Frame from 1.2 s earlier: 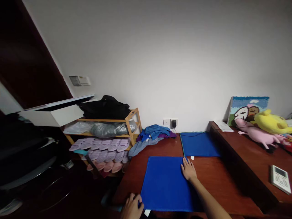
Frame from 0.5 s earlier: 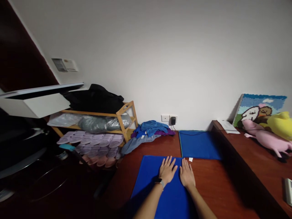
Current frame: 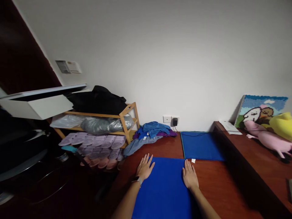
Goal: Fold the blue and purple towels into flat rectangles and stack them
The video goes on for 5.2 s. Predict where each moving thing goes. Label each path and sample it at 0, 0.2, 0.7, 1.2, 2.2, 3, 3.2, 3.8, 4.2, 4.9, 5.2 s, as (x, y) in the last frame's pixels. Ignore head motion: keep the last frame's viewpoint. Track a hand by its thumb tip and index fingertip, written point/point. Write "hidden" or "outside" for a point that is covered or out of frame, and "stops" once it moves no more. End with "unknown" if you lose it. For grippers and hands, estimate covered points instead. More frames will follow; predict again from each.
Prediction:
left hand: (154, 162)/(152, 155) (160, 162)/(158, 154) (167, 173)/(164, 162) (156, 172)/(151, 162) (150, 188)/(146, 175) (172, 194)/(170, 178) (182, 196)/(178, 180) (151, 192)/(147, 178) (155, 182)/(152, 173) (155, 179)/(150, 168) (154, 179)/(150, 168)
right hand: (184, 168)/(186, 161) (183, 168)/(186, 160) (184, 168)/(186, 160) (184, 169)/(186, 162) (185, 184)/(187, 173) (181, 193)/(184, 180) (181, 194)/(183, 181) (181, 190)/(184, 179) (180, 185)/(183, 174) (179, 185)/(183, 175) (179, 177)/(182, 168)

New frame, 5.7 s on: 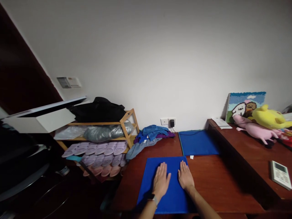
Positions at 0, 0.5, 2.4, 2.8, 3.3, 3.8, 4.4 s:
left hand: (169, 174)/(167, 163) (158, 173)/(155, 164) (158, 162)/(159, 161) unknown
right hand: (179, 170)/(181, 162) (179, 169)/(181, 162) (178, 164)/(179, 157) (180, 190)/(178, 180) (181, 192)/(178, 182) (180, 192)/(178, 181) (179, 190)/(178, 178)

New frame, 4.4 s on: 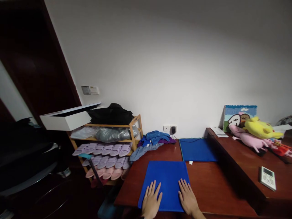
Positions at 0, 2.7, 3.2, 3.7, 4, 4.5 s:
royal blue folded towel: (166, 184) (166, 184) (157, 185) (147, 186) (154, 203) (200, 200)
stack of folded blue and green towels: (198, 150) hidden (209, 165) stops
left hand: (161, 193)/(161, 182) (134, 198)/(137, 186) unknown

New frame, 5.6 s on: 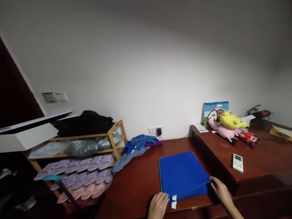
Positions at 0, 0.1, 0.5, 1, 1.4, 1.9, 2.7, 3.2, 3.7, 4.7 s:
royal blue folded towel: (183, 175) (183, 175) (184, 177) (184, 176) (185, 175) (184, 159) (185, 150) stops
stack of folded blue and green towels: (160, 176) (160, 176) (160, 176) (160, 176) (157, 162) (160, 154) (168, 152) stops
lighter blue towel with pink stain: (142, 141) (142, 141) (142, 141) (142, 141) (142, 141) (142, 141) (142, 141) (140, 143) (139, 142) (152, 170)
left hand: (165, 198)/(169, 195) (165, 202)/(169, 197) (166, 206)/(168, 199) (178, 190)/(178, 179) (141, 194)/(142, 184) unknown
right hand: (211, 182)/(208, 180) (211, 186)/(209, 184) (210, 187)/(207, 187) (184, 181)/(184, 172) (173, 189)/(173, 178) (176, 166)/(176, 159) (180, 155)/(180, 152) (141, 148)/(140, 146) (138, 138)/(136, 135) (153, 160)/(149, 142)

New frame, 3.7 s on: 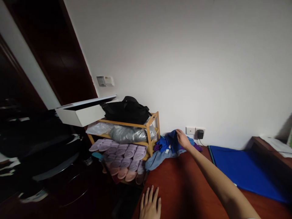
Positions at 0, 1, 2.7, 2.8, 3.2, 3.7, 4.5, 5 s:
lighter blue towel with pink stain: (176, 139) outside hidden hidden outside outside stops
left hand: (157, 199)/(158, 187) outside unknown

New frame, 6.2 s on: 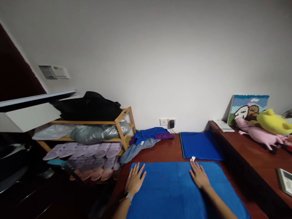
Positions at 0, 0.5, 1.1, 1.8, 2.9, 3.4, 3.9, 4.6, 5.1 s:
lighter blue towel with pink stain: (178, 190) (178, 190) (178, 190) (178, 190) (178, 190) (178, 190) (169, 189) (154, 193) (155, 191)
left hand: (145, 172)/(144, 163) (145, 170)/(144, 163) (139, 199)/(139, 185) (139, 185)/(139, 176) (207, 195)/(205, 190) unknown
right hand: (190, 170)/(190, 162) (211, 168)/(213, 162) (194, 193)/(195, 180) (197, 184)/(196, 172) (218, 168)/(215, 163) (220, 167)/(215, 162) (207, 154)/(204, 152) (132, 169)/(128, 170) (133, 168)/(131, 168)

